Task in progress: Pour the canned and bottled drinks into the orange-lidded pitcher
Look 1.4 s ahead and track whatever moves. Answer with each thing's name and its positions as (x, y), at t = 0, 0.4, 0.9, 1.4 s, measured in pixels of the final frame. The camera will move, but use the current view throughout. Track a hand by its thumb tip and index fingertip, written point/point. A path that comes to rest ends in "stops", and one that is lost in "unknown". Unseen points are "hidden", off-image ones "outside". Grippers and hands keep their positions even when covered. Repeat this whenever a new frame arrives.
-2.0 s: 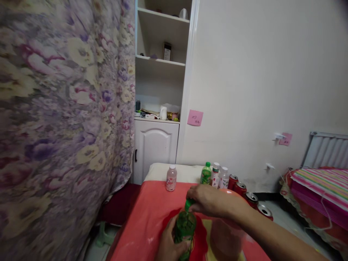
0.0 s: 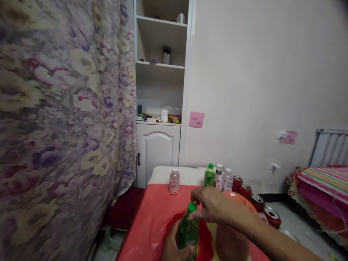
right hand: (191, 218)/(192, 203) (191, 219)/(190, 202) (194, 218)/(191, 211) (192, 223)/(187, 209)

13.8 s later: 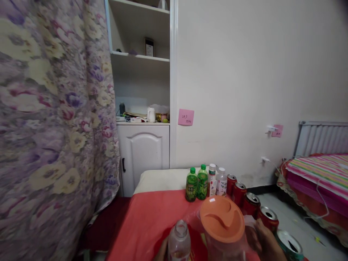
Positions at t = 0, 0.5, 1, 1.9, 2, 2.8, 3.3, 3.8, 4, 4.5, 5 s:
clear bottle with pink and white label: hidden hidden (177, 254) (178, 260) (178, 260) stops
clear pitcher with orange lid: (224, 238) (222, 235) (225, 234) (225, 231) (225, 231) (223, 230) (221, 229) stops
right hand: (255, 221)/(258, 244) (251, 207)/(255, 228) (234, 193)/(249, 213) (220, 188)/(238, 201) (220, 188)/(238, 201) (213, 188)/(233, 199) (210, 188)/(232, 197) (210, 188)/(232, 196) (209, 188)/(231, 195) stops

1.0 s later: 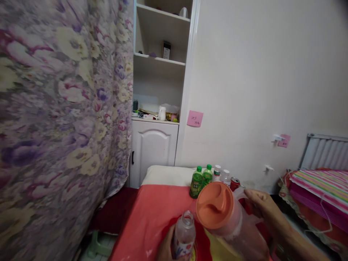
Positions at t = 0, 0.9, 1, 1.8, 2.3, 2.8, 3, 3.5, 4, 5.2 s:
clear bottle with pink and white label: (184, 236) (185, 241) (185, 241) (186, 243) (186, 242) (186, 242) (186, 242) (186, 242) (187, 243) hidden
clear pitcher with orange lid: (231, 221) (232, 217) (232, 217) (231, 215) (230, 214) (230, 212) stops
left hand: (189, 257)/(184, 223) outside/(186, 225) outside/(186, 225) outside/(187, 228) stops
right hand: (242, 187)/(254, 206) (230, 181)/(245, 195) (230, 181)/(245, 194) (224, 180)/(240, 192) (222, 179)/(240, 190) (222, 179)/(240, 188) (222, 179)/(239, 188) (220, 179)/(238, 189) stops

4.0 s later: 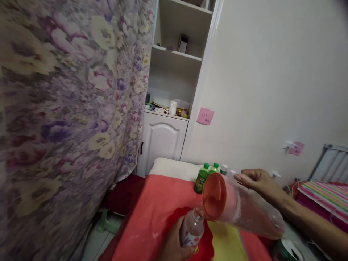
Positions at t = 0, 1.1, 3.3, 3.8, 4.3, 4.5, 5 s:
clear pitcher with orange lid: (241, 207) (241, 206) (240, 205) (240, 205) (240, 205) (239, 207) (236, 217)
right hand: (233, 174)/(250, 186) (232, 175)/(248, 187) (230, 175)/(245, 187) (229, 176)/(243, 187) (229, 176)/(243, 188) (231, 178)/(246, 190) (241, 184)/(254, 201)

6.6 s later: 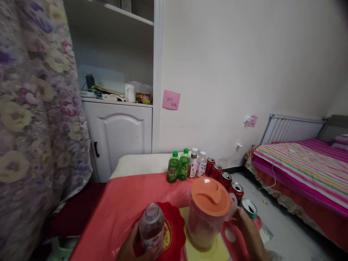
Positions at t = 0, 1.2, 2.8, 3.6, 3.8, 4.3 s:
clear bottle with pink and white label: (152, 231) (152, 236) (155, 246) stops
white bottle cap: (230, 235) hidden hidden (156, 220) stops
left hand: (155, 244)/(148, 220) (154, 254)/(150, 221) outside/(156, 224) stops

